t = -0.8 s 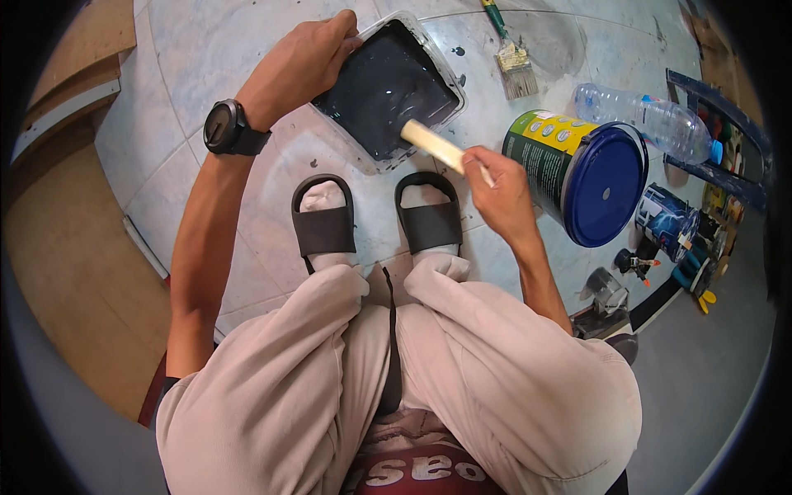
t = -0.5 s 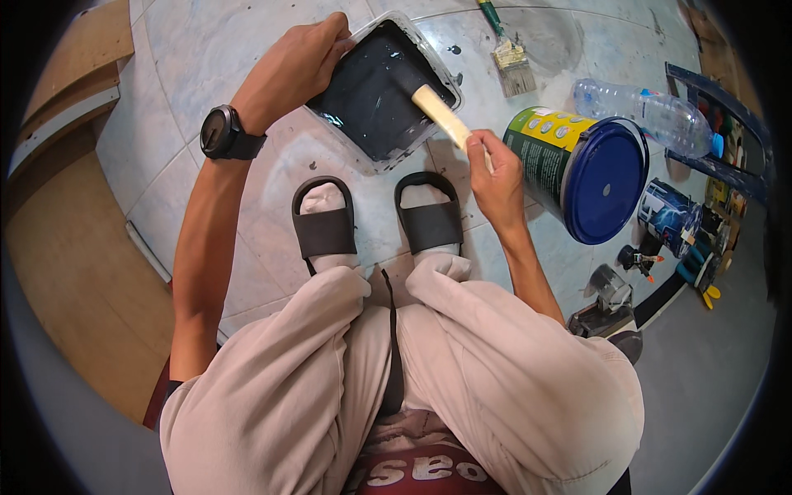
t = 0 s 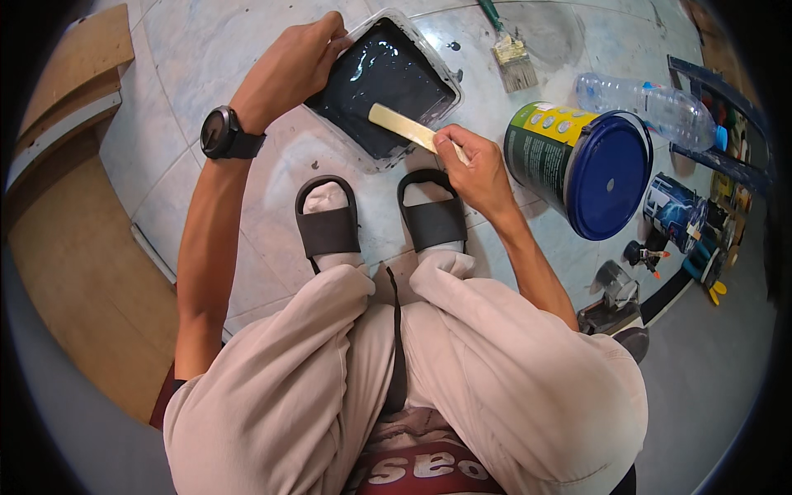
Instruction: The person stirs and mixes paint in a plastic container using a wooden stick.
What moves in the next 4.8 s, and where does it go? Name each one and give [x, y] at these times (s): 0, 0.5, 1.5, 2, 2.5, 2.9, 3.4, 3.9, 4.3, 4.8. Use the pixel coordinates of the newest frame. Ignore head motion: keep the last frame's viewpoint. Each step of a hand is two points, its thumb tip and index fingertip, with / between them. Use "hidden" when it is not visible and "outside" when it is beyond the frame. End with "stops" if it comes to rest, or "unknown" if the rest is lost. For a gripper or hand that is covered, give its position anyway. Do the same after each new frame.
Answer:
wooden stirring stick: [406, 127] [420, 105] [426, 114] [403, 121] [421, 106] [436, 127] [455, 115] [456, 116] [442, 102] [450, 99]
right hand: [447, 133]/[443, 135] [443, 133]/[440, 134] [448, 142]/[444, 144] [446, 130]/[443, 129] [450, 134]/[450, 137] [463, 138]/[461, 139] [483, 127]/[494, 140] [484, 140]/[484, 145] [470, 124]/[470, 132] [473, 112]/[477, 126]

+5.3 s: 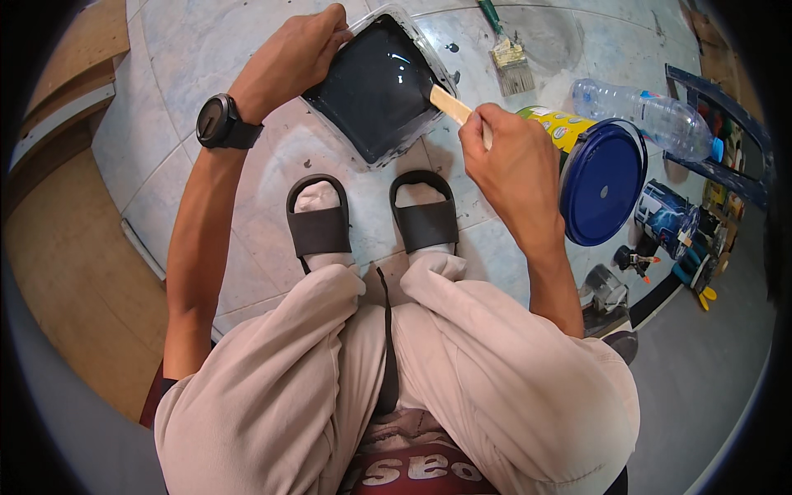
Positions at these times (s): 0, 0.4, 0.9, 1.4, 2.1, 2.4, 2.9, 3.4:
wooden stirring stick: [453, 108] [420, 129] [488, 110] [518, 128] [473, 139] [465, 137] [470, 134] [436, 135]
square plastic paint container: [379, 87] [390, 86] [402, 85] stops
left hand: [352, 33]/[346, 28] [362, 24]/[359, 19] [375, 16]/[366, 15] [308, 16]/[307, 11] [314, 44]/[319, 37] [310, 40]/[315, 34] [304, 46]/[304, 38] [328, 69]/[328, 62]
right hand: [480, 117]/[486, 129] [467, 139]/[464, 145] [538, 179]/[534, 163] [577, 219]/[577, 191] [501, 197]/[501, 180] [499, 198]/[500, 179] [496, 187]/[489, 175] [448, 170]/[444, 173]

